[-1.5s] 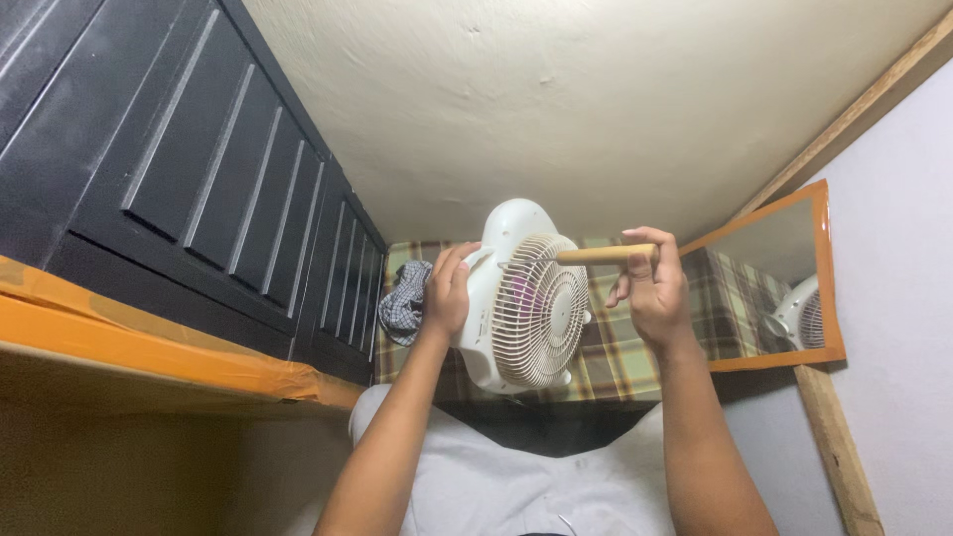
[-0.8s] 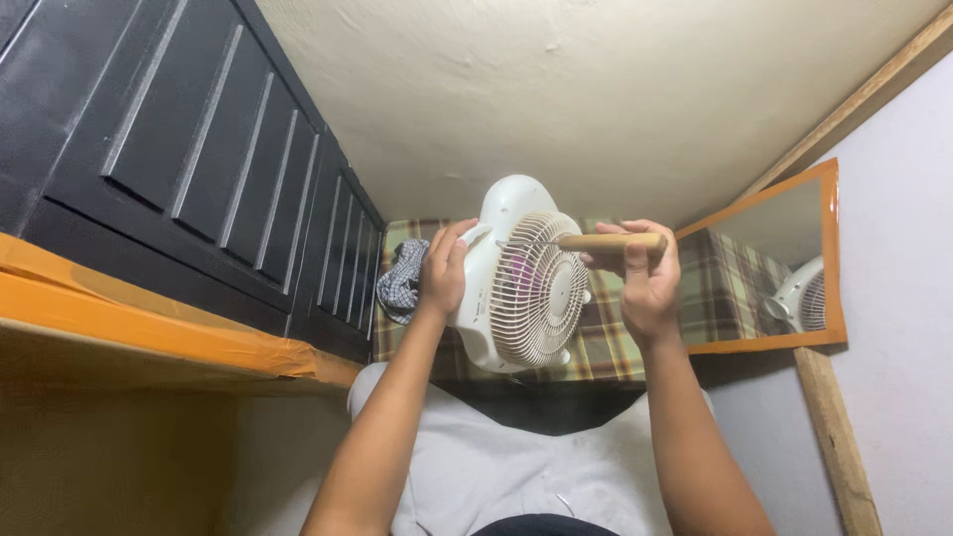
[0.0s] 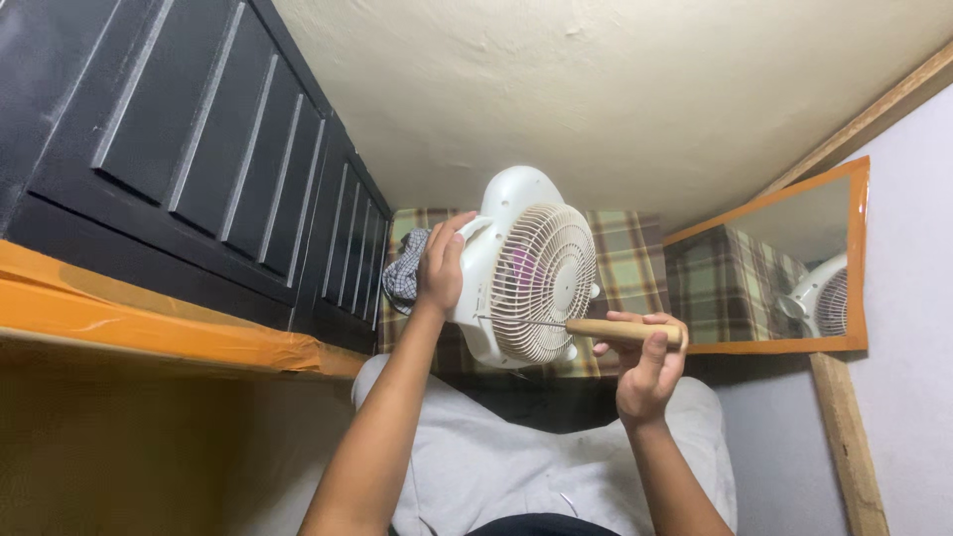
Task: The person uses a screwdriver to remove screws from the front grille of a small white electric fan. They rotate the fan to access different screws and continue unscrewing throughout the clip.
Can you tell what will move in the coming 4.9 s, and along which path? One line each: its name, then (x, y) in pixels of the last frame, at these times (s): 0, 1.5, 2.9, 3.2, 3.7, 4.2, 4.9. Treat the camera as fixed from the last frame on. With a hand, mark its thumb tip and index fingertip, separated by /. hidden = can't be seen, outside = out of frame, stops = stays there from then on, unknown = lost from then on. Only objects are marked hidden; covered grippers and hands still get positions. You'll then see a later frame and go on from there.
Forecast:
wooden-handled screwdriver: (605, 329) (576, 330) (574, 339) (579, 340) (574, 345) (575, 339) (593, 338)
right hand: (662, 333)/(645, 319) (620, 345)/(631, 314) (628, 365)/(617, 335) (627, 349)/(628, 339) (630, 363)/(616, 339) (638, 362)/(623, 337) (659, 352)/(636, 334)

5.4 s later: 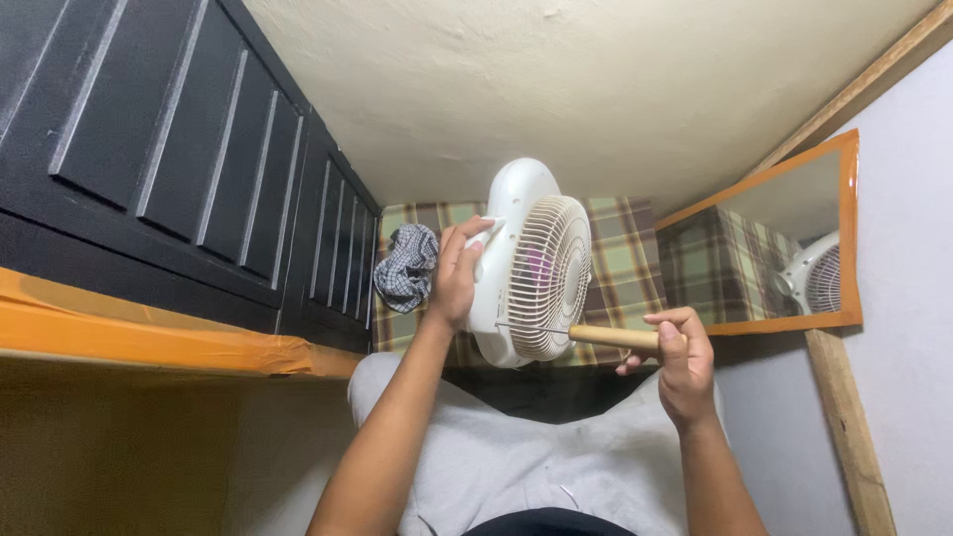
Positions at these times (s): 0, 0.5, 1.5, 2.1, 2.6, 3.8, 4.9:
small white electric fan: (529, 266) (532, 267) (529, 265) (545, 272) (559, 276) (567, 273) (550, 269)
wooden-handled screwdriver: (603, 335) (606, 336) (616, 335) (640, 305) (686, 315) (690, 301) (660, 292)
left hand: (474, 247)/(493, 227) (495, 256)/(493, 227) (472, 265)/(477, 222) (506, 277)/(515, 232) (533, 280)/(540, 235) (540, 277)/(537, 229) (516, 271)/(512, 222)
right hand: (668, 326)/(649, 329) (654, 343)/(658, 338) (645, 343)/(647, 329) (677, 314)/(682, 305) (736, 329)/(736, 321) (792, 333)/(773, 293) (751, 309)/(724, 308)

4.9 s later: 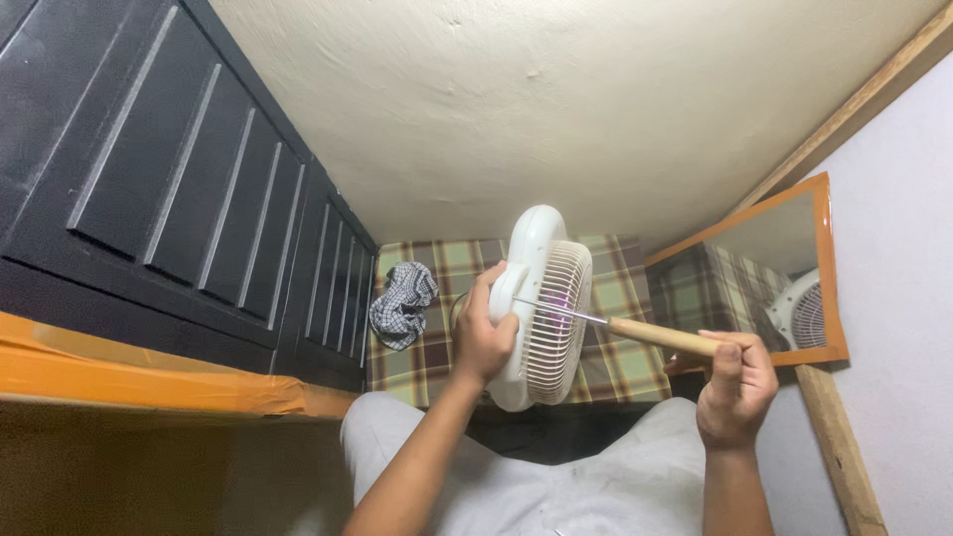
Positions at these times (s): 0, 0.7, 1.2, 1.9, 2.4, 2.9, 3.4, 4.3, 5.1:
wooden-handled screwdriver: (645, 332) (673, 330) (679, 327) (667, 326) (643, 315) (639, 310) (644, 304) stops
right hand: (731, 349)/(707, 347) (763, 345)/(734, 332) (762, 341)/(734, 332) (752, 336)/(723, 329) (713, 328)/(706, 317) (711, 330)/(702, 319) (710, 320)/(719, 294) (715, 315)/(737, 288) (719, 309)/(738, 309)

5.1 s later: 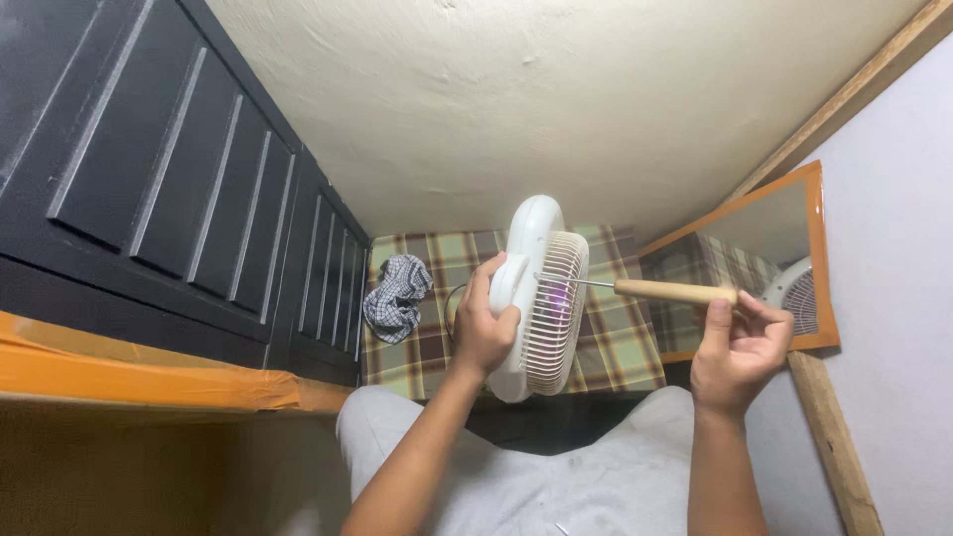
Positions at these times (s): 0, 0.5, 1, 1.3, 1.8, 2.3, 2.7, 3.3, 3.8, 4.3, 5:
small white electric fan: (538, 302) (539, 299) (539, 297) (539, 294) (535, 303) (540, 311) (540, 323) stops
wooden-handled screwdriver: (649, 289) (647, 293) (649, 299) (648, 298) (647, 296) (651, 292) (643, 294) (645, 311) stops
left hand: (509, 304)/(501, 257) (504, 301)/(500, 254) (511, 302)/(504, 254) (508, 300)/(502, 252) (510, 306)/(503, 259) (512, 311)/(507, 266) (514, 316)/(511, 274) stops
right hand: (721, 296)/(739, 296) (715, 309)/(727, 298) (721, 309)/(716, 301) (725, 321)/(704, 299) (719, 305)/(714, 297) (722, 303)/(721, 281) (708, 299)/(719, 284) (698, 333)/(730, 322) (689, 334)/(731, 330) (694, 344)/(732, 333) (683, 344)/(737, 341)

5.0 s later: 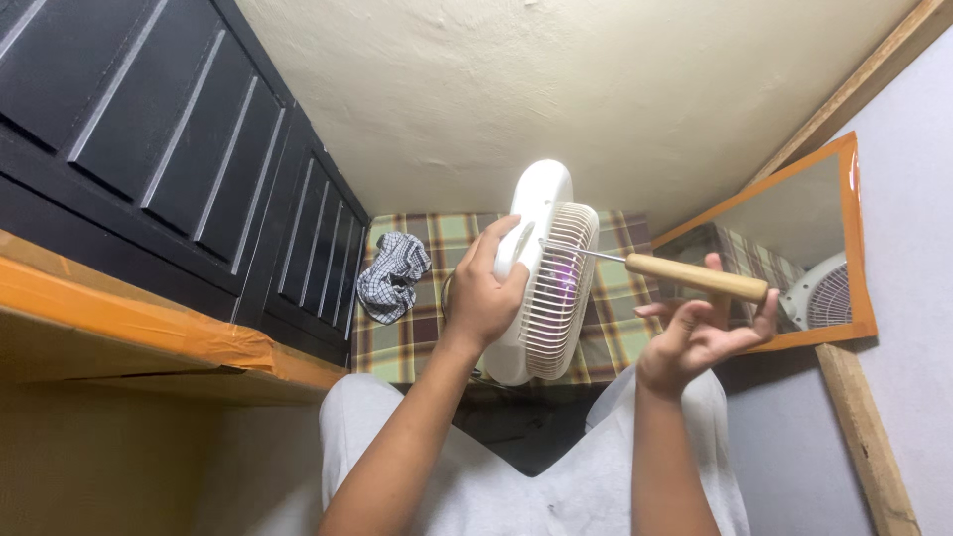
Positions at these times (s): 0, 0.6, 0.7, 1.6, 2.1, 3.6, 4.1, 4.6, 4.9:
wooden-handled screwdriver: (666, 268) (663, 275) (661, 277) (656, 283) (678, 292) (673, 290) (646, 289) (637, 321) (635, 328)
left hand: (516, 265)/(514, 219) (514, 267)/(513, 221) (513, 266)/(511, 220) (512, 267)/(509, 220) (524, 274)/(528, 225) (517, 268)/(522, 217) (490, 270)/(493, 220) (486, 257)/(487, 207) (487, 259)/(485, 210)
right hand: (703, 300)/(767, 300) (721, 305)/(753, 303) (734, 310)/(751, 306) (741, 305)/(731, 306) (761, 322)/(760, 307) (756, 327)/(779, 282) (727, 318)/(713, 302) (737, 323)/(713, 316) (731, 328)/(710, 319)

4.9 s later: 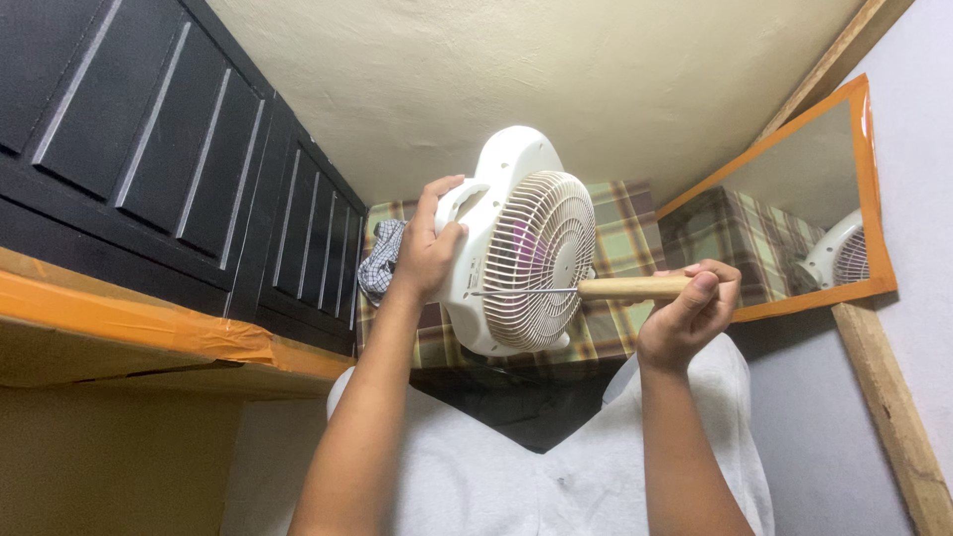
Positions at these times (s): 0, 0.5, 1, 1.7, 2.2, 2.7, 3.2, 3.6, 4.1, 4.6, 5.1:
small white electric fan: (517, 249) (519, 245) (516, 245) (515, 243) (510, 244) (507, 241) (506, 241) (504, 242) (509, 243) (506, 240) (499, 242)
wooden-handled screwdriver: (616, 287) (596, 288) (580, 299) (575, 307) (563, 308) (550, 313) (555, 315) (556, 301) (620, 316) (589, 336) (584, 350)
left hand: (463, 230)/(458, 182) (462, 228)/(458, 181) (456, 228)/(451, 178) (459, 228)/(451, 179) (477, 233)/(438, 174) (463, 229)/(428, 175) (461, 231)/(423, 178) (460, 230)/(424, 180) (472, 234)/(434, 181) (463, 230)/(422, 176) (443, 220)/(407, 180)
right hand: (711, 277)/(693, 272) (667, 285)/(665, 267) (631, 313)/(644, 276) (618, 323)/(646, 297) (618, 334)/(636, 302) (587, 333)/(609, 310) (597, 326)/(619, 312) (598, 315)/(617, 292) (674, 287)/(688, 282) (614, 333)/(640, 320) (606, 354)/(636, 338)

